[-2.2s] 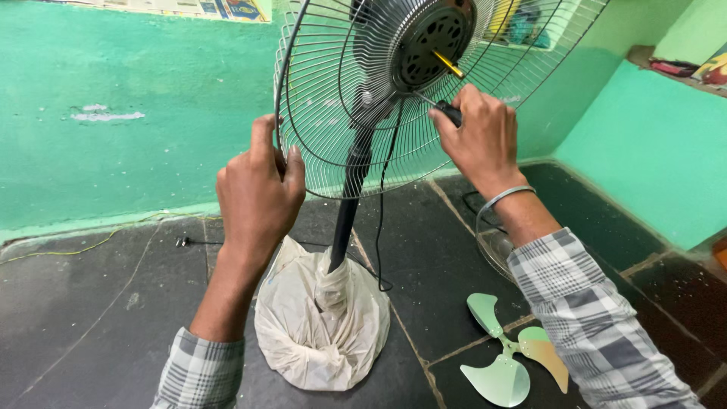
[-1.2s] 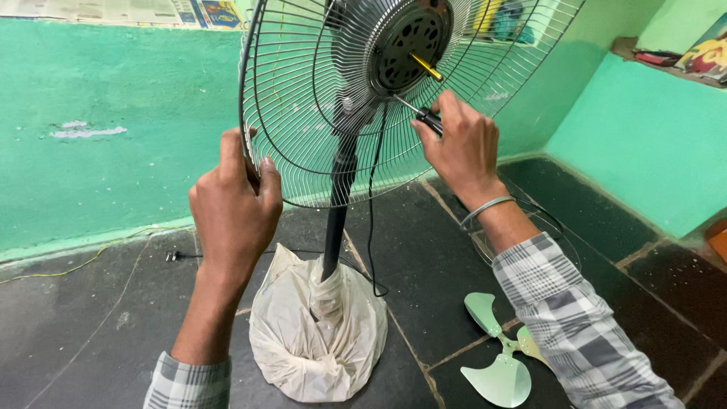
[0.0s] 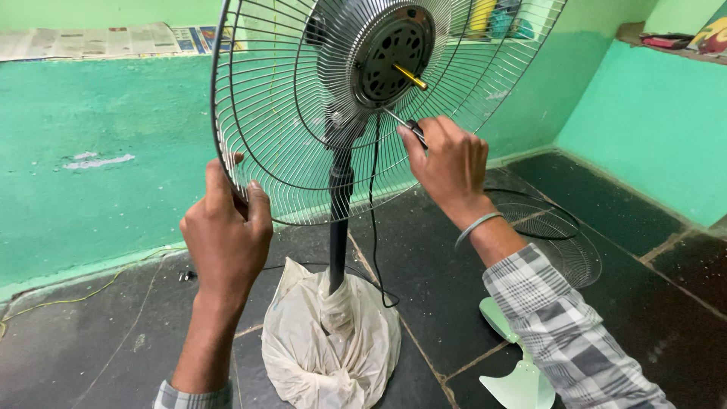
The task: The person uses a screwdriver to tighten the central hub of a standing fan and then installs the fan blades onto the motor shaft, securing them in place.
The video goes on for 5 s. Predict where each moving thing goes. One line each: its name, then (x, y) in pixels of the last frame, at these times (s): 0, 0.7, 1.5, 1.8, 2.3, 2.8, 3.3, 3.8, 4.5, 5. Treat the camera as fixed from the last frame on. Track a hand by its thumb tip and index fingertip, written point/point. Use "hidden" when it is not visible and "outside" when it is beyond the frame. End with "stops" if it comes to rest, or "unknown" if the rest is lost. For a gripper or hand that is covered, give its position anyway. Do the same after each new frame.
black-handled screwdriver: (412, 128) (414, 127) (412, 127) (412, 129) (408, 130) (404, 131) (405, 135) (408, 134) (393, 126) (386, 108)
standing fan with rear wire grille: (384, 59) (384, 55) (381, 53) (381, 56) (378, 56) (378, 56) (371, 53) (373, 56) (364, 55) (366, 56)
left hand: (252, 184)/(236, 157) (249, 181)/(233, 156) (248, 182)/(231, 159) (247, 184)/(232, 162) (247, 184)/(229, 145) stops
right hand: (403, 133)/(421, 132) (404, 132)/(422, 127) (398, 126)/(420, 128) (400, 130)/(417, 123) (395, 129)/(421, 156) (400, 138)/(415, 134) (399, 124)/(402, 140) (396, 137)/(415, 153) (382, 129)/(382, 107) (375, 111)/(378, 87)

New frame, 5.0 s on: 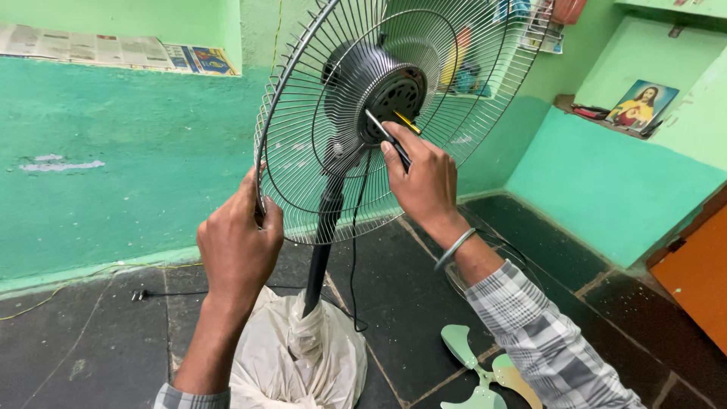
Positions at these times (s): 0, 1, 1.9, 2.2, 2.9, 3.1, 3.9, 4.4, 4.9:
black-handled screwdriver: (394, 144) (396, 143) (397, 143) (397, 131) (398, 132) (398, 129) (404, 126) stops
right hand: (386, 146)/(389, 127) (385, 147)/(388, 128) (388, 145)/(390, 126) (388, 139)/(405, 130) (386, 139)/(409, 121) (395, 124)/(414, 136) (393, 133)/(413, 126) (387, 141)/(410, 120) (397, 136)/(410, 121)

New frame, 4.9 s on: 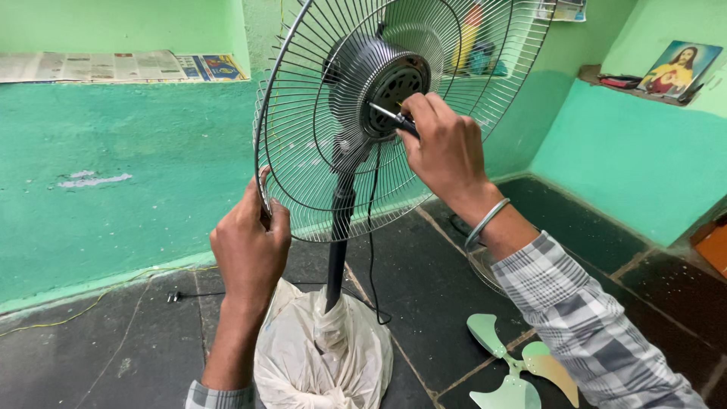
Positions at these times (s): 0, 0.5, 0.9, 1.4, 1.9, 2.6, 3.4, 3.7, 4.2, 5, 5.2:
right hand: (394, 129)/(407, 112) (390, 130)/(414, 131) (393, 130)/(413, 129) (392, 130)/(413, 132) (387, 143)/(408, 114) (398, 128)/(412, 120) (388, 137)/(412, 116) (392, 123)/(417, 132) (382, 142)/(407, 113) (392, 127)/(404, 114) (391, 133)/(411, 124)

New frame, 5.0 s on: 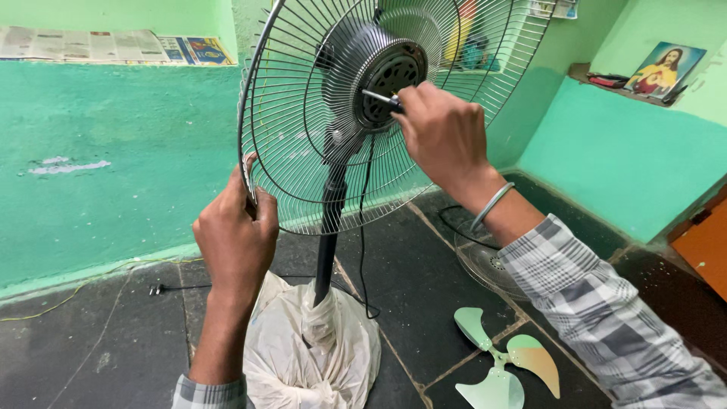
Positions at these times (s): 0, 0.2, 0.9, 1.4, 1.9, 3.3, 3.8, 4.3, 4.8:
black-handled screwdriver: (394, 103) (393, 108) (392, 113) (403, 126) (437, 162) (445, 127) (445, 128) (444, 128) (448, 115)
standing fan with rear wire grille: (382, 84) (382, 84) (385, 86) (391, 86) (388, 70) (394, 80) stops
left hand: (259, 190)/(248, 151) (258, 189)/(249, 151) (263, 190)/(253, 151) (268, 190)/(254, 156) (277, 190)/(242, 157) (277, 203)/(256, 165) (278, 204)/(255, 166) (279, 203)/(256, 164) (273, 203)/(250, 162)
right hand: (391, 115)/(404, 101) (389, 121)/(409, 113) (386, 123)/(398, 104) (382, 124)/(392, 114) (435, 167)/(433, 155) (444, 133)/(445, 112) (444, 135)/(445, 113) (441, 134)/(443, 112) (447, 116)/(456, 106)

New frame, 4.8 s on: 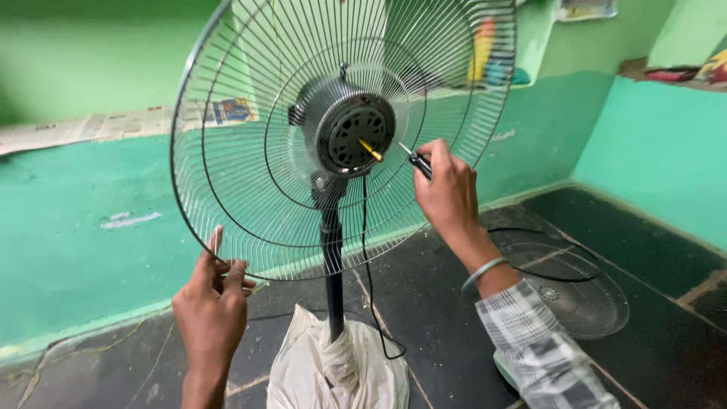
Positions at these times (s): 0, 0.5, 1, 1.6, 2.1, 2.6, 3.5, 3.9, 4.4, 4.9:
left hand: (239, 264)/(217, 228) (240, 265)/(223, 236) (237, 267)/(223, 242) (241, 265)/(225, 241) (241, 268)/(229, 245) (238, 266)/(227, 248) (235, 268)/(222, 238) stops
right hand: (417, 161)/(425, 151) (413, 155)/(425, 141) (410, 149)/(424, 145) (415, 162)/(427, 156) (414, 154)/(432, 155) (406, 163)/(426, 153) (408, 160)/(428, 151) (411, 161)/(425, 141) (408, 163)/(426, 150) (410, 164)/(432, 164)

